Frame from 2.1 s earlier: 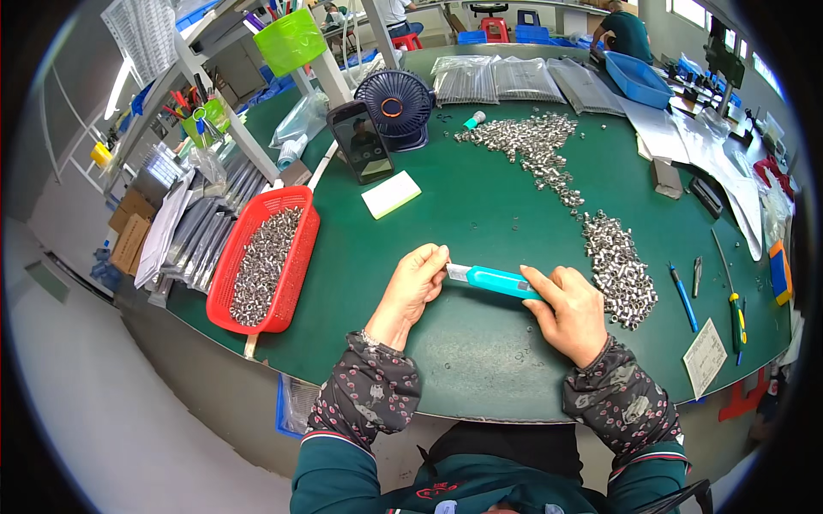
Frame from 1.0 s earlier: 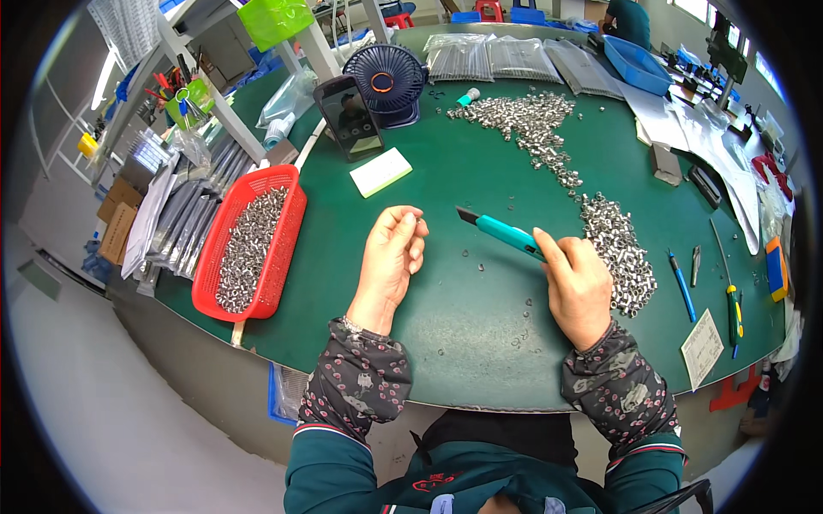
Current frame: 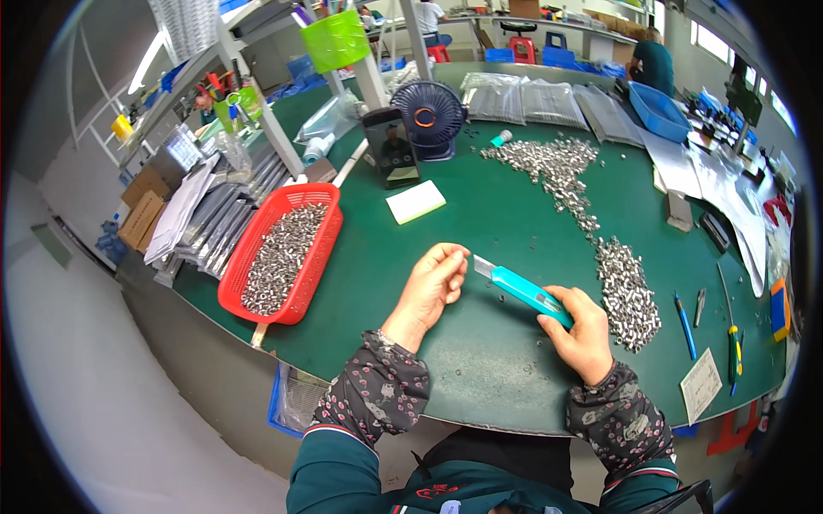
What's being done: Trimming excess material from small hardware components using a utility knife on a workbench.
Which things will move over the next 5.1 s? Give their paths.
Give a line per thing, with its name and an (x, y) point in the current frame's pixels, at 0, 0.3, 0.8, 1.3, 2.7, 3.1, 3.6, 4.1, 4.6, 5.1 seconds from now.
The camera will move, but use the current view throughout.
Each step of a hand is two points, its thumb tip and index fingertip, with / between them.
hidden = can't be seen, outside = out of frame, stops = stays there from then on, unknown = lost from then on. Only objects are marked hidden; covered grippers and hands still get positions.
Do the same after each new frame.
left hand: (460, 252)/(465, 255) (466, 259)/(473, 262) (471, 262)/(477, 259) (472, 262)/(480, 258) (475, 262)/(478, 261) (473, 264)/(475, 260) (470, 259)/(475, 256) (471, 260)/(475, 258) (459, 256)/(466, 256) (463, 260)/(470, 265)

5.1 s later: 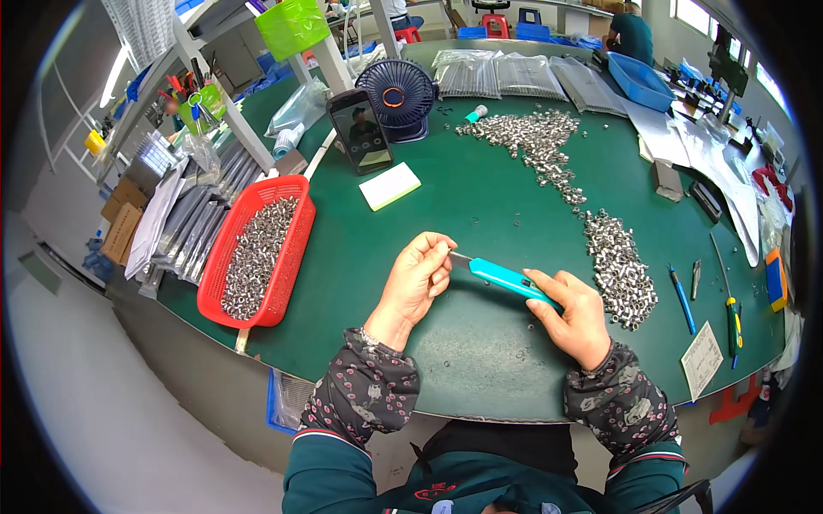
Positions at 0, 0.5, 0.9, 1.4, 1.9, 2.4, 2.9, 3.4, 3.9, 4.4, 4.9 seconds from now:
teal utility knife: (509, 280) (526, 253) (525, 257) (506, 282) (505, 280) (505, 279) (509, 271) (512, 263) (532, 247) (509, 272) (508, 276)
left hand: (442, 242)/(450, 247) (434, 236)/(447, 251) (435, 235)/(447, 241) (436, 239)/(443, 241) (437, 240)/(446, 250) (438, 238)/(445, 256) (439, 236)/(442, 259) (438, 236)/(434, 267) (430, 232)/(437, 247) (433, 239)/(440, 240) (441, 243)/(449, 242)
right hand: (534, 304)/(533, 277) (550, 288)/(554, 254) (549, 290)/(551, 258) (531, 307)/(528, 279) (532, 306)/(528, 278) (538, 305)/(535, 271) unknown

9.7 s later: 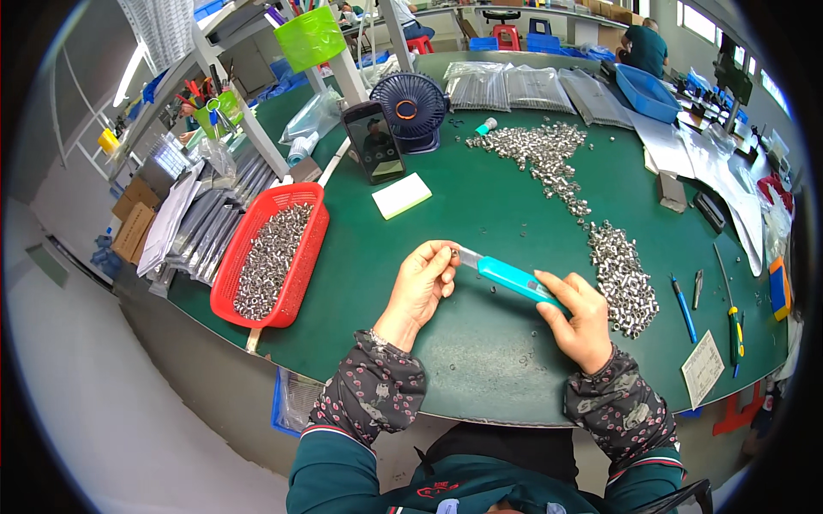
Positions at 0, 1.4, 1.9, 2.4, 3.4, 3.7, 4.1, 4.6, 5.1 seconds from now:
teal utility knife: (513, 279) (703, 204) (690, 189) (596, 210) (525, 283) (521, 285) (520, 283) (519, 286) (524, 280)
small silver metal part: hidden hidden hidden (522, 277) (457, 243) (462, 250) (464, 259) (460, 264) (452, 260)
left hand: (447, 248)/(455, 249) (592, 322)/(589, 311) (604, 329)/(601, 321) (520, 274)/(516, 274) (450, 237)/(459, 240) (454, 241)/(464, 245) (460, 245)/(465, 256) (458, 240)/(461, 264) (453, 242)/(448, 270)
right hand: (546, 306)/(547, 274) (702, 234)/(692, 218) (688, 235)/(681, 216) (611, 252)/(606, 231) (550, 308)/(548, 284) (546, 308)/(546, 286) (548, 308)/(549, 280) (549, 308)/(549, 277) (552, 310)/(555, 277)

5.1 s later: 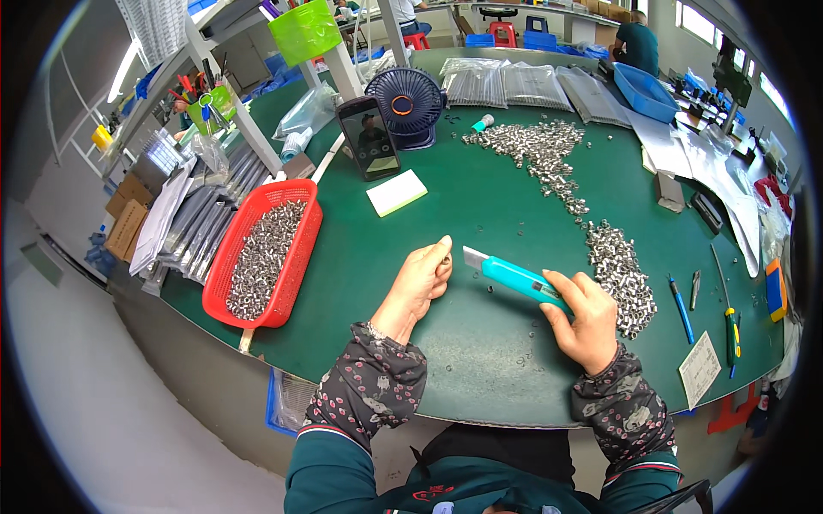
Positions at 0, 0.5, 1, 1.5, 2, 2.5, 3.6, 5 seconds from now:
teal utility knife: (519, 279) (535, 263) (536, 276) (520, 283) (515, 288) (520, 277) (516, 288) (518, 281)
small silver metal part: (446, 258) (437, 248) (447, 245) (448, 242) (458, 256) (451, 248) (459, 253) (457, 254)
left hand: (447, 240)/(441, 269) (432, 230)/(436, 257) (440, 238)/(449, 241) (440, 238)/(450, 239) (454, 247)/(459, 251) (444, 240)/(456, 246) (454, 248)/(460, 248) (450, 250)/(455, 246)
right hand: (547, 309)/(551, 276) (567, 288)/(570, 262) (562, 301)/(562, 274) (542, 309)/(543, 280) (538, 311)/(534, 288) (544, 304)/(548, 277) (537, 311)/(535, 286) (544, 307)/(543, 279)

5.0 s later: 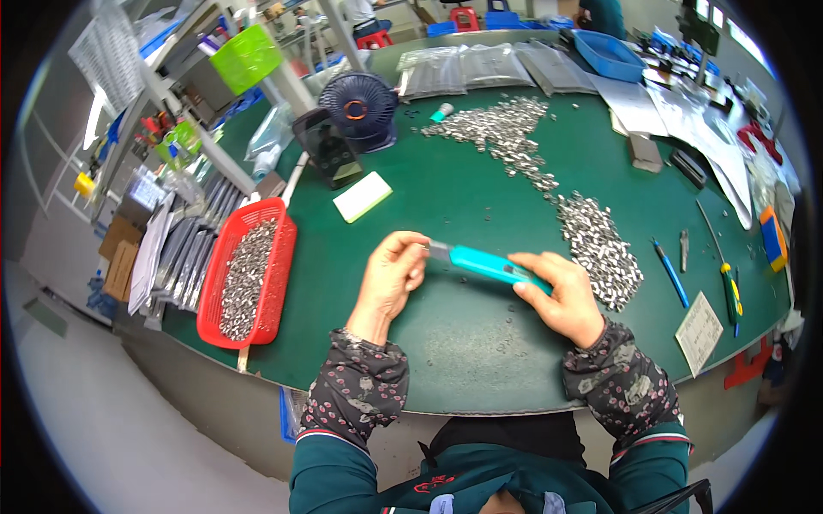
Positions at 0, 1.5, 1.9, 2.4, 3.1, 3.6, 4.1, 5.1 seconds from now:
teal utility knife: (490, 266) (560, 177) (486, 272) (487, 274) (507, 251) (490, 271) stops
small silver metal part: hidden (438, 236) (414, 244) (423, 253) (416, 246) (420, 246) (424, 256) (418, 245)
left hand: (418, 245)/(423, 240) (431, 233)/(439, 234) (406, 245)/(410, 239) (417, 248)/(424, 248) (409, 241)/(421, 242) (410, 244)/(420, 239) (417, 247)/(426, 252) (411, 244)/(418, 239)
right hand: (521, 290)/(516, 261) (581, 224)/(580, 199) (513, 294)/(512, 266) (513, 294)/(509, 272) (532, 275)/(532, 246) (518, 293)/(515, 263) (514, 298)/(511, 268) (516, 291)/(516, 261)

